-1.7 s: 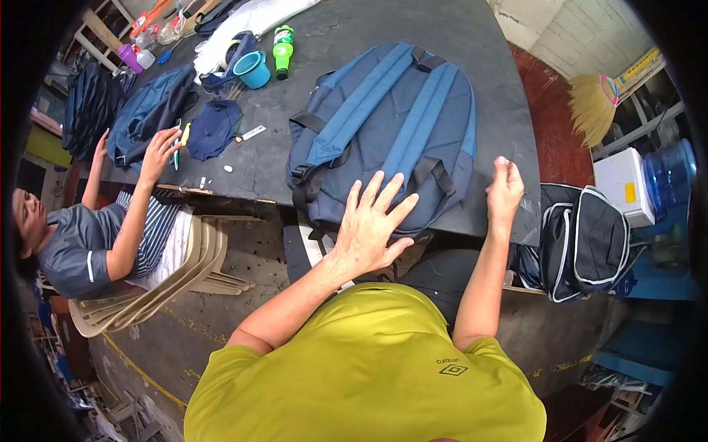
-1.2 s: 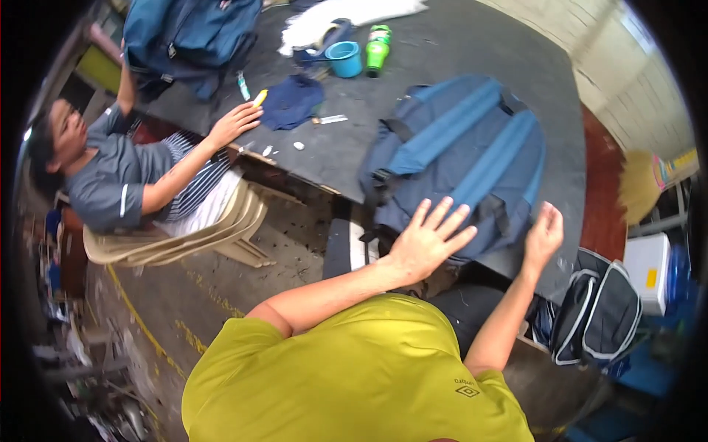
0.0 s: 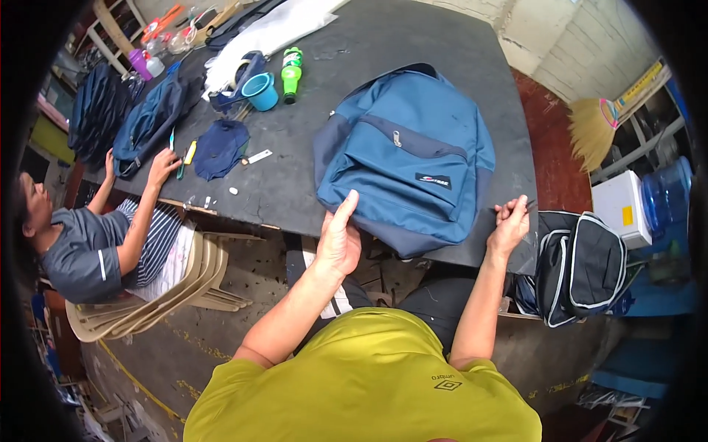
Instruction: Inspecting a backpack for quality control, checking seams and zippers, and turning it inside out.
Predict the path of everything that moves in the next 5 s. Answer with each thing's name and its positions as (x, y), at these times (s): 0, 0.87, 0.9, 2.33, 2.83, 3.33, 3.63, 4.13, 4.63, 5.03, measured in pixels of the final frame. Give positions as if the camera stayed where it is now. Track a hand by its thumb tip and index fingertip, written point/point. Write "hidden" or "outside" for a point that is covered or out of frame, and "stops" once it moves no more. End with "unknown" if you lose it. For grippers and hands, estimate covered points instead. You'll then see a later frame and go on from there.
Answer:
blue backpack: (405, 160) outside outside (322, 16) stops
black inside-out backpack with white seam binding: (596, 262) (596, 262) (596, 262) (591, 269) (606, 267) (655, 203) (454, 154) (447, 149) (455, 153) (458, 156)
small dark thread snips: (522, 208) (508, 191) (511, 194) hidden hidden hidden (468, 200) stops
left hand: (351, 190)/(351, 180) outside outside (441, 240)/(438, 238) (439, 242)/(435, 239) (440, 238)/(435, 236) (425, 217)/(421, 223) (430, 218)/(425, 221) stops
right hand: (525, 196)/(510, 204) (506, 182)/(493, 192) (509, 186)/(496, 196) (545, 268)/(563, 270) (599, 264)/(603, 263) (647, 215)/(653, 194) (479, 199)/(469, 173) (466, 200)/(461, 176) stops

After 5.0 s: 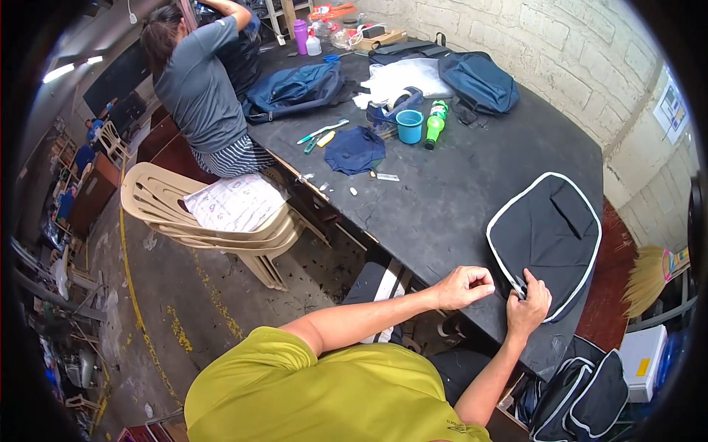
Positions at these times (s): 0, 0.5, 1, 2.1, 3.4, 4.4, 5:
black inside-out backpack with white seam binding: (544, 245) (542, 242) (544, 249) (508, 230) stops
small dark thread snips: (520, 291) (517, 291) (554, 339) (543, 313) (520, 315) (528, 323) (524, 315)
left hand: (492, 288)/(486, 291) (488, 289)/(484, 292) (482, 249)/(493, 243) (441, 252)/(455, 247) (508, 281)/(503, 283) (522, 305)/(522, 300) (514, 290)/(512, 291)
right hand: (521, 292)/(528, 270) (516, 291)/(524, 271) (553, 320)/(551, 331) (535, 297)/(524, 301) (510, 302)/(511, 296) (523, 315)/(530, 312) (519, 309)/(532, 305)

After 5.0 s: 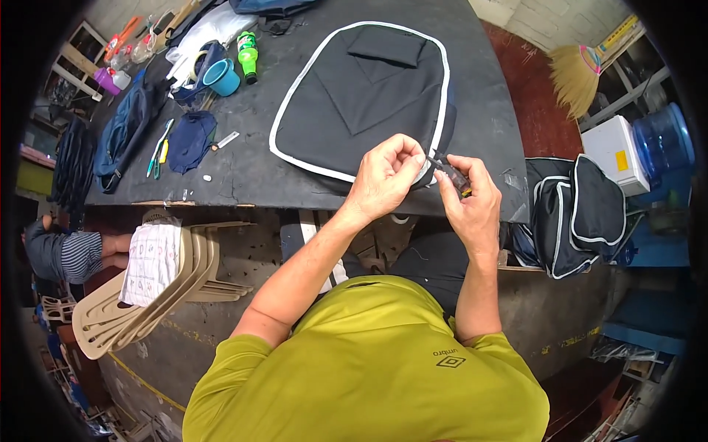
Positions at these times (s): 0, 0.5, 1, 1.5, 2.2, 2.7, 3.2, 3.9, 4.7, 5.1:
black inside-out backpack with white seam binding: (365, 102) (361, 106) (362, 106) (363, 105) (363, 107) (392, 101) stops
small dark thread snips: (451, 175) (457, 178) (445, 193) (448, 176) (438, 187) (478, 181) (468, 194) (467, 199) (462, 199) (451, 188)
left hand: (421, 155)/(420, 158) (393, 150)/(394, 159) (411, 171)/(409, 166) (412, 175)/(410, 172) (369, 172)/(368, 162) (443, 162)/(441, 161) (441, 211)/(438, 211) (437, 182)/(434, 180) (414, 160)/(412, 162) (425, 171)/(428, 163)
right hand: (440, 172)/(453, 159) (445, 175)/(457, 163) (434, 190)/(447, 178) (438, 173)/(452, 162) (416, 178)/(418, 182) (462, 169)/(462, 169) (455, 187)/(472, 180) (458, 193)/(473, 183) (444, 185)/(450, 181) (435, 176)/(434, 178)

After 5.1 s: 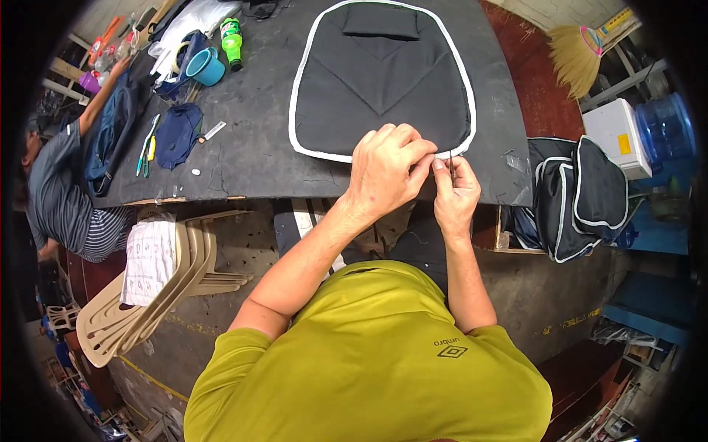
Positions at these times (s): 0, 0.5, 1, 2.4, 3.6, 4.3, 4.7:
small dark thread snips: (451, 171) (446, 178) (455, 184) (450, 178) (458, 196) (453, 197) (452, 200)
left hand: (424, 154)/(427, 146) (418, 156)/(416, 153) (419, 153)/(420, 146) (410, 163)/(409, 152) (417, 170)/(408, 153) (407, 164)/(403, 155) (414, 159)/(409, 159)
right hand: (435, 159)/(434, 161) (436, 171)/(452, 162) (442, 176)/(459, 168) (430, 165)/(432, 166) (449, 191)/(460, 182) (437, 190)/(454, 180) (436, 196)/(453, 187)

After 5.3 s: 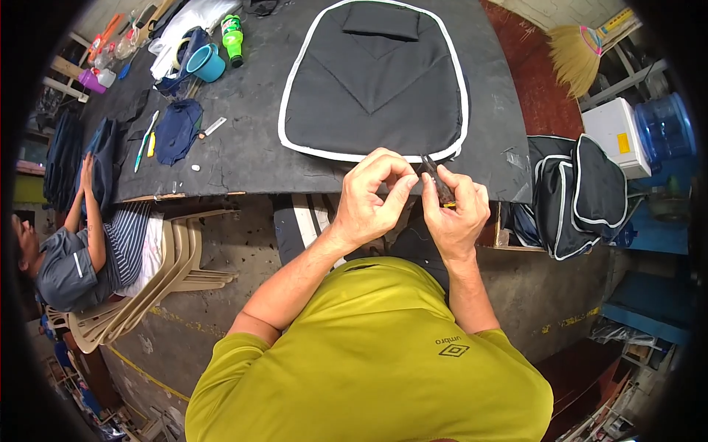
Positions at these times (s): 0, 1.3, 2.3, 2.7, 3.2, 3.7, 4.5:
black inside-out backpack with white seam binding: (375, 82) (386, 85) (384, 87) (399, 83) (406, 86) (404, 80) (400, 81)
small dark thread snips: (439, 182) (461, 176) (452, 177) (478, 153) (430, 190) (403, 161) (405, 159)
left hand: (410, 179)/(406, 174) (409, 178)/(405, 177) (322, 165)/(326, 176) (342, 153)/(326, 128) (366, 164)/(347, 136) (359, 143)/(345, 124) (373, 158)/(370, 146)
right hand: (425, 180)/(438, 169) (446, 171)/(465, 161) (432, 169)/(452, 157) (467, 141)/(480, 137) (407, 172)/(412, 175) (392, 153)/(393, 142) (387, 151)/(388, 153)

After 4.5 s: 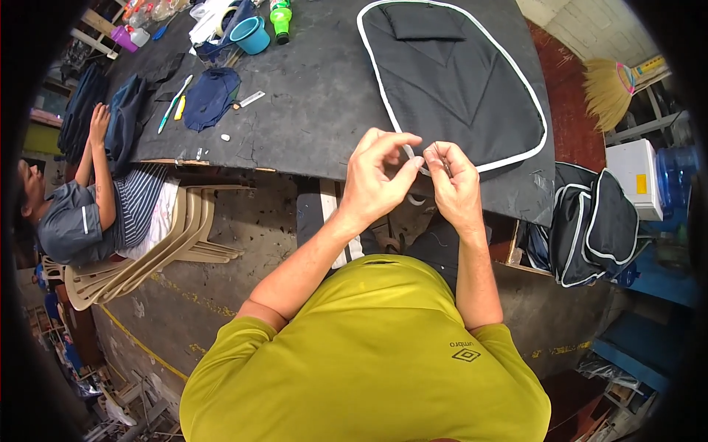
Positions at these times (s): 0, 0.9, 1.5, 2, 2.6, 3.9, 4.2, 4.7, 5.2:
small dark thread snips: (442, 165) (434, 180) (432, 163) (472, 164) (446, 171) (435, 177) (436, 154) (438, 143) (426, 152)
left hand: (414, 158)/(413, 145) (381, 129)/(379, 132) (399, 162)/(408, 128) (402, 161)/(393, 142) (408, 168)/(411, 159) (389, 142)/(389, 133) (398, 138)/(384, 113) (403, 148)/(404, 135) (400, 155)/(401, 143)
right hand: (427, 153)/(427, 155) (421, 171)/(431, 169) (422, 163)/(430, 149) (454, 165)/(450, 164) (427, 162)/(428, 166) (421, 173)/(433, 166) (419, 155)/(432, 138) (420, 138)/(421, 141) (411, 145)/(417, 148)

